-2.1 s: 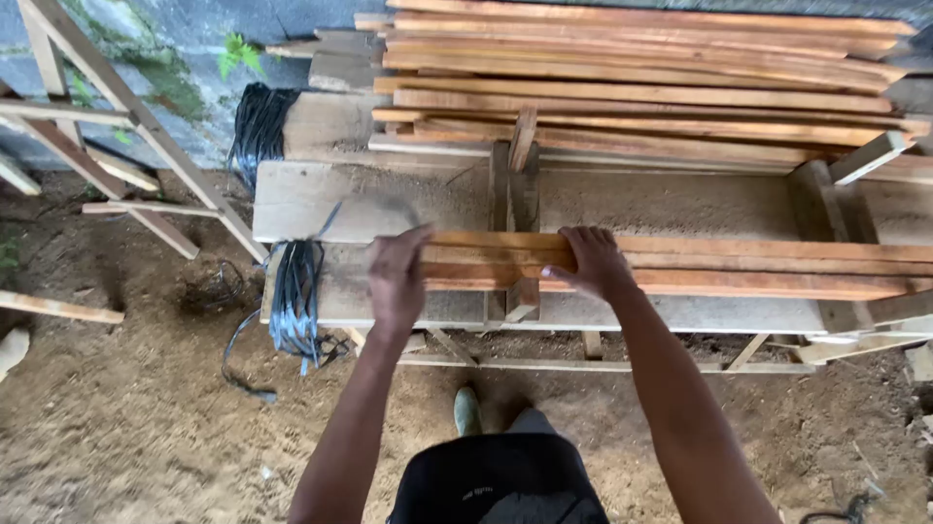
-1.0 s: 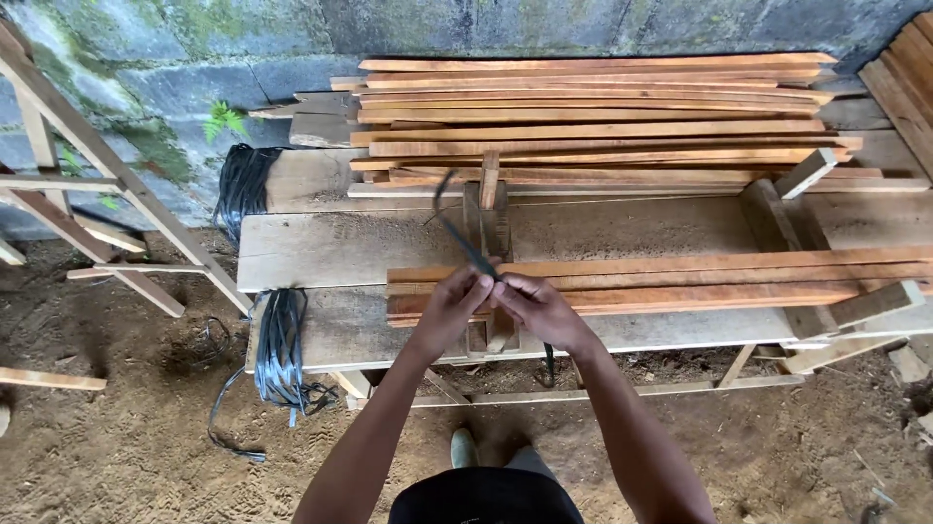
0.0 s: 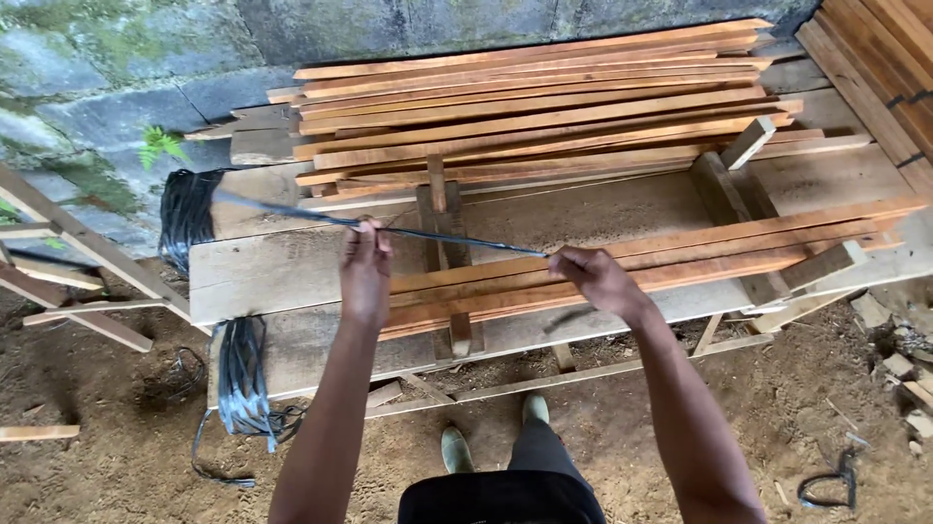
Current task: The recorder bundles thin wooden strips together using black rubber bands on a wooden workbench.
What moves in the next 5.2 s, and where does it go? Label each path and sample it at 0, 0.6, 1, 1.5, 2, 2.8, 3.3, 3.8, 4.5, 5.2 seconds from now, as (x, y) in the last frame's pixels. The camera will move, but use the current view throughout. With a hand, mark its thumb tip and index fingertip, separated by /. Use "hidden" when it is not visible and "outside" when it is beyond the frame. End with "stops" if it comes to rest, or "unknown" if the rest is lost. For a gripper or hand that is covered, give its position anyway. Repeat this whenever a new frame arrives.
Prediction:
black rubber band strip: (452, 240) (501, 193) (525, 178) (555, 177) (559, 170) (576, 193) (561, 218) (536, 259) (536, 256) (516, 327)
left hand: (359, 223)/(375, 226) (378, 195)/(390, 190) (503, 173)/(516, 178) (531, 169)/(543, 171) (506, 168)/(518, 169) (462, 238)/(474, 238) (537, 325)/(540, 328) (513, 341)/(511, 336) (517, 333)/(523, 336) (501, 370)/(510, 379)
right hand: (558, 266)/(549, 274) (646, 203)/(651, 219) (629, 186)/(634, 152) (573, 185)/(569, 189) (590, 179)/(587, 175) (579, 196)/(574, 189) (571, 220)/(567, 214) (552, 249)/(544, 254) (545, 256)/(540, 255) (540, 287)/(529, 281)

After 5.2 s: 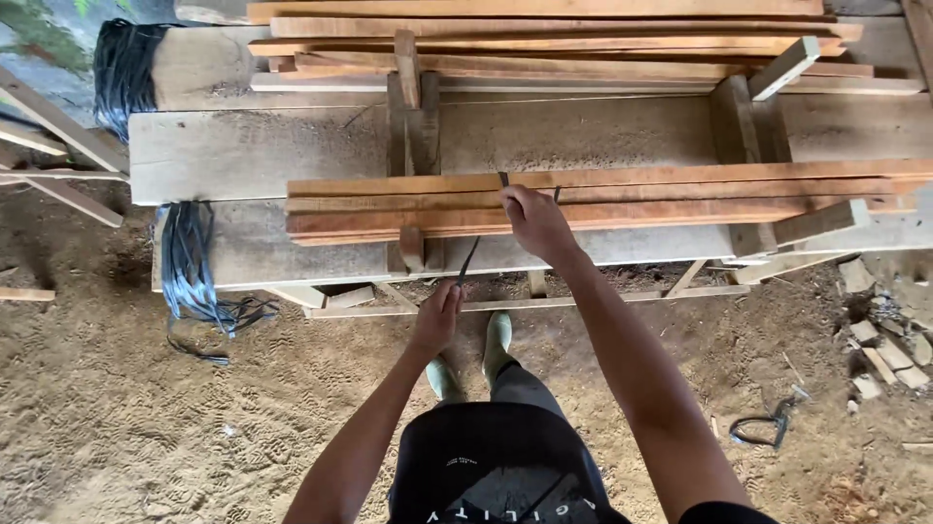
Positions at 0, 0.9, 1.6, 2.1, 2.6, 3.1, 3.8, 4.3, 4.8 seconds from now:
black rubber band strip: (475, 245) (495, 199) (479, 143) (476, 139) (473, 147) (472, 141) (470, 115) (471, 123) (472, 125)
left hand: (455, 288)/(464, 299) (472, 210)/(477, 242) (478, 94)/(485, 90) (471, 115)/(479, 103) (466, 118)/(457, 118) (471, 108)/(476, 104) (471, 92)/(480, 95) (477, 103)/(482, 108) (477, 109)/(484, 121)
right hand: (506, 203)/(497, 195) (509, 170)/(480, 156) (499, 91)/(493, 101) (517, 98)/(495, 81) (487, 117)/(479, 101) (479, 124)/(480, 116) (479, 121)/(478, 116) (488, 88)/(485, 89) (479, 111)/(477, 97)

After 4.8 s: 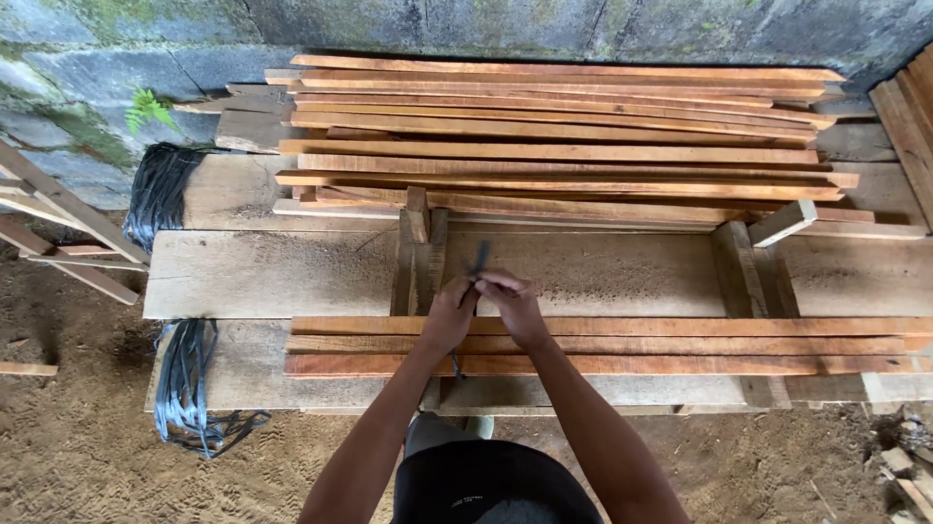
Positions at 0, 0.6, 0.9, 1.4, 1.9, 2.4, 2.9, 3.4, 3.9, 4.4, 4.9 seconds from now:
black rubber band strip: (469, 295) (467, 314) (465, 317) (472, 321) (465, 326) (467, 324) (473, 317) stops
left hand: (475, 282)/(482, 289) (468, 281)/(470, 263) (475, 286)/(476, 282) (489, 297)/(484, 292) (474, 285)/(478, 304) (471, 282)/(479, 292) (470, 285)/(472, 291) (450, 277)/(456, 284) (467, 280)/(469, 282) (468, 279)/(470, 290) (457, 282)/(462, 305)
right hand: (477, 284)/(476, 271) (507, 269)/(509, 259) (485, 283)/(488, 276) (499, 274)/(499, 271) (479, 298)/(482, 302) (483, 292)/(481, 295) (480, 291)/(476, 286) (497, 270)/(490, 275) (477, 280)/(478, 275) (479, 279)/(483, 283) (484, 276)/(482, 283)

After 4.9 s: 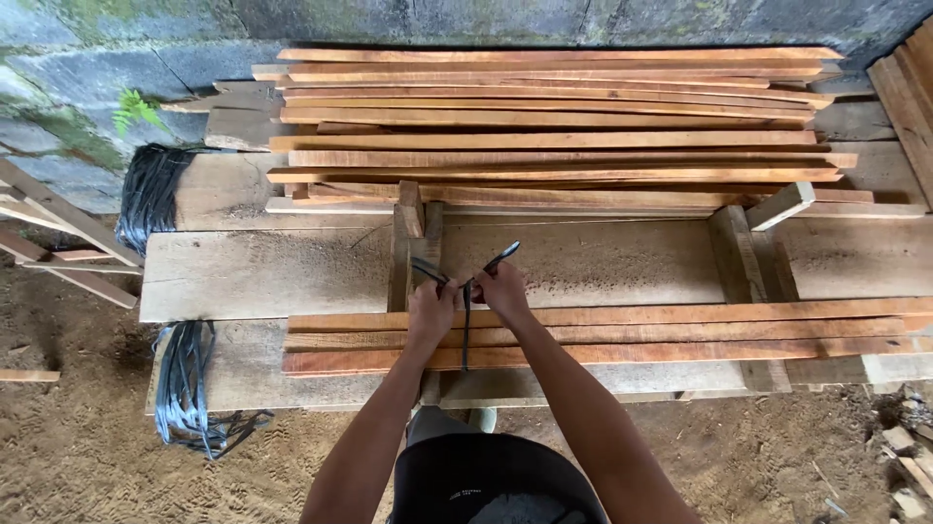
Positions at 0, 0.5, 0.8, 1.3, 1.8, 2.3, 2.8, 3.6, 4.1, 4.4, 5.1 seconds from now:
black rubber band strip: (468, 309) (470, 313) (463, 319) (467, 303) (462, 308) (469, 310) (470, 284) (486, 295) (480, 298) (472, 292) (470, 295)
left hand: (449, 279)/(455, 303) (454, 315)/(448, 329) (439, 290)/(454, 303) (450, 305)/(437, 288) (446, 304)/(443, 290) (441, 301)/(457, 317) (455, 272)/(478, 298) (478, 295)/(483, 330) (466, 298)/(482, 332) (462, 286)/(475, 322) (457, 286)/(461, 322)
right hand: (477, 273)/(475, 279) (477, 272)/(479, 275) (477, 268)/(480, 267) (480, 265)/(462, 268) (484, 264)/(468, 276) (491, 258)/(486, 270) (474, 243)/(486, 250) (492, 229)/(488, 246) (467, 240)/(471, 257) (462, 241)/(464, 257) (471, 226)/(470, 249)

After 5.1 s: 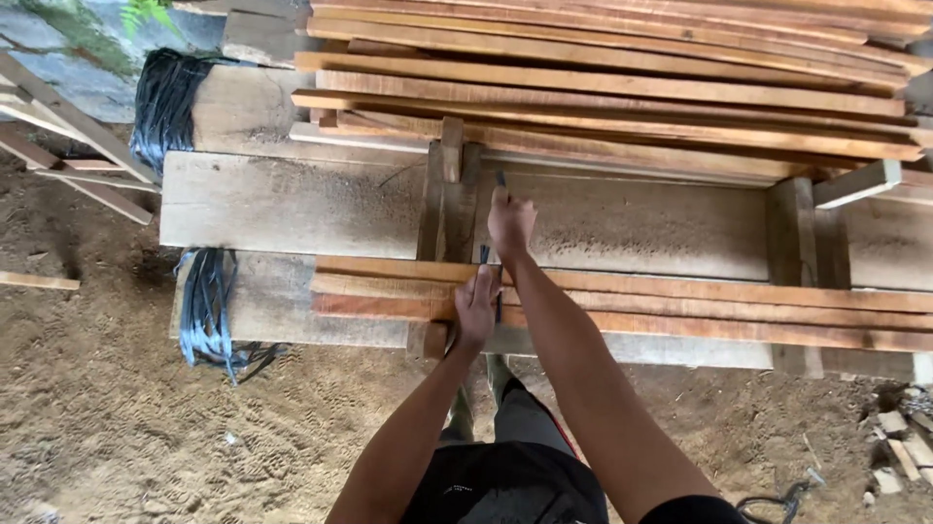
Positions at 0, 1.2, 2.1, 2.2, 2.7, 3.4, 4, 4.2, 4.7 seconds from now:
right hand: (504, 196)/(499, 221) (494, 202)/(491, 223) (504, 198)/(496, 223) (502, 195)/(495, 222) (490, 209)/(491, 232) (497, 198)/(491, 222) (489, 209)/(487, 230) (489, 206)/(487, 228) (500, 196)/(497, 220)

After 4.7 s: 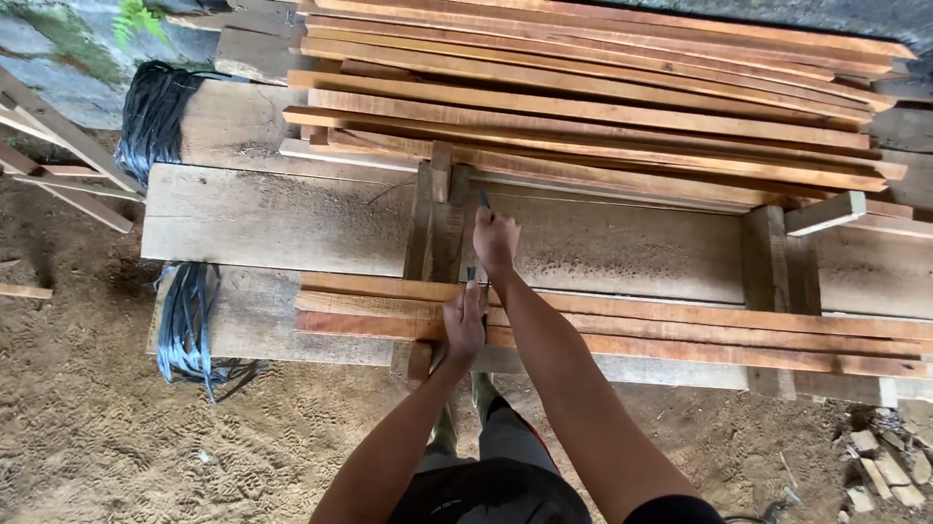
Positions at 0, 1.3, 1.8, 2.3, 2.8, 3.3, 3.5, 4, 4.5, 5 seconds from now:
black rubber band strip: (481, 284) (484, 287) (477, 291) stops
left hand: (471, 282)/(480, 320) (465, 281)/(480, 314) (475, 236)/(475, 268) (466, 229)/(468, 255) (468, 245)/(467, 266) (481, 265)/(478, 258) (480, 260)/(474, 253) (486, 272)/(487, 278) (487, 281)/(489, 278) (489, 277)/(478, 268)
right hand: (483, 213)/(480, 236) (489, 216)/(483, 238) (492, 246)/(499, 268) (499, 305)/(486, 284) (489, 307)/(482, 288) (488, 307)/(483, 289) (490, 306)/(481, 285) (512, 289)/(502, 294) (482, 245)/(481, 259) (450, 219)/(448, 239)

